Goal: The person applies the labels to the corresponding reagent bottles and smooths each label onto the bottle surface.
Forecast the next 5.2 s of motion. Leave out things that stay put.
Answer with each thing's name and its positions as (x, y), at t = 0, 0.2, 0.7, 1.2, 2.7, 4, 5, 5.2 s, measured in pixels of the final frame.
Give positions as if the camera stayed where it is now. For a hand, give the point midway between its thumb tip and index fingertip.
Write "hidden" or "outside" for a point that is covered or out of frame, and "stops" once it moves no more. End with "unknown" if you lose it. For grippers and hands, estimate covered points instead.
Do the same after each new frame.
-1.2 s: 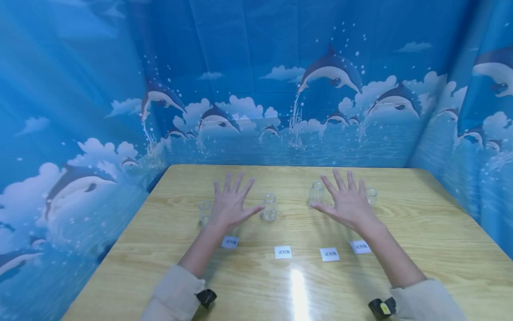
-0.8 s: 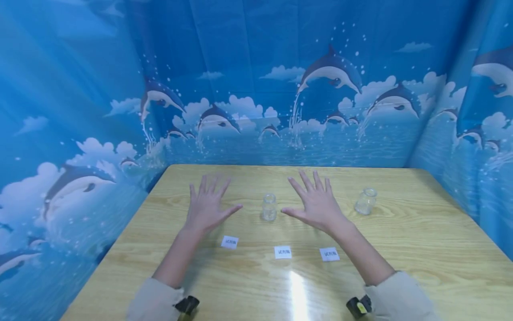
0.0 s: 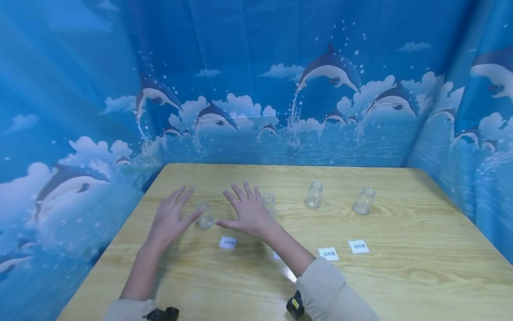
small clear glass bottle: (204, 215) (204, 215) (204, 214) (212, 214) (230, 211) stops
left hand: (196, 201) (195, 205) (198, 212) (205, 212) (218, 221) (223, 240) stops
right hand: (220, 207) (213, 210) (208, 211) (213, 211) (233, 219) (232, 241) (236, 233) (235, 233)

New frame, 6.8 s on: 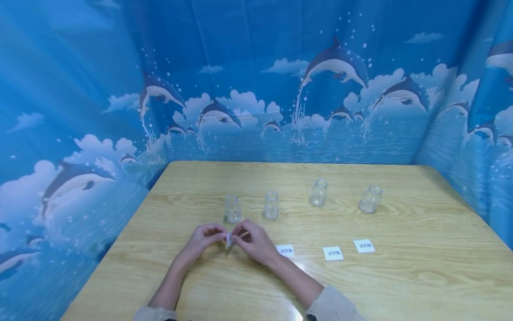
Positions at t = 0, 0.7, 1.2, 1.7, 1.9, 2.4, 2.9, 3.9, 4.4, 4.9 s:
blank label backing paper: hidden hidden hidden (227, 236) (226, 235) (225, 234) (224, 230) (209, 232) (208, 230) hidden
left hand: (224, 235) (228, 235) (224, 232) (222, 231) (224, 229) (222, 228) (222, 227) (205, 229) (204, 224) (233, 240)

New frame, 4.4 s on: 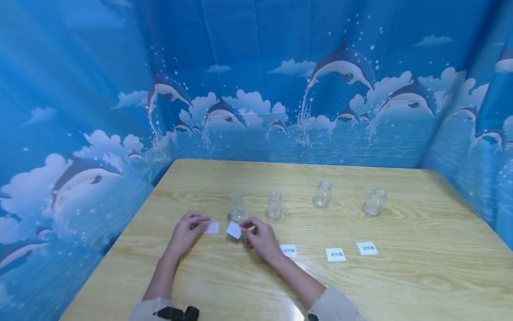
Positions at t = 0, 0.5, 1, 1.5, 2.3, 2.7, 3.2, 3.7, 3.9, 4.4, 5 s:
white printed label: (234, 230) (236, 229) (236, 226) (236, 225) (238, 222) (238, 224) (237, 221) (236, 217) stops
left hand: (207, 221) (236, 238) (235, 236) (231, 226) (229, 225) (229, 225) (228, 220) (229, 218) stops
right hand: (240, 229) (241, 228) (240, 228) (243, 223) (244, 224) (243, 226) (243, 218) (243, 217) stops

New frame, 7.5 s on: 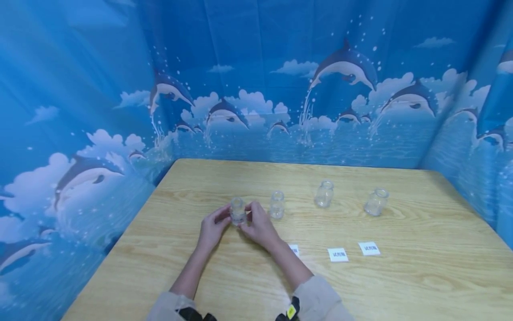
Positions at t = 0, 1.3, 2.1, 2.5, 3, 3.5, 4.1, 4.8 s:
left hand: (230, 212) (230, 213) (229, 213) (226, 211) (250, 210) (271, 200) (272, 204) (268, 212)
right hand: (241, 218) (243, 215) (245, 214) (247, 212) (277, 200) (282, 202) (281, 205) (287, 212)

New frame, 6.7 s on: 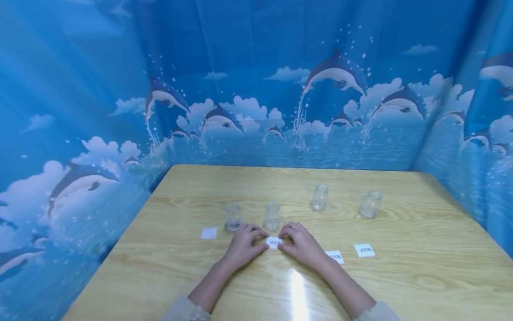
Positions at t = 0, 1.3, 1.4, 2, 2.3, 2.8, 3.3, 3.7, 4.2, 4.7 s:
right hand: (278, 243) (276, 240) (277, 238) (277, 235) (277, 234) (269, 243) (271, 242) (272, 242) (274, 237) (277, 232)

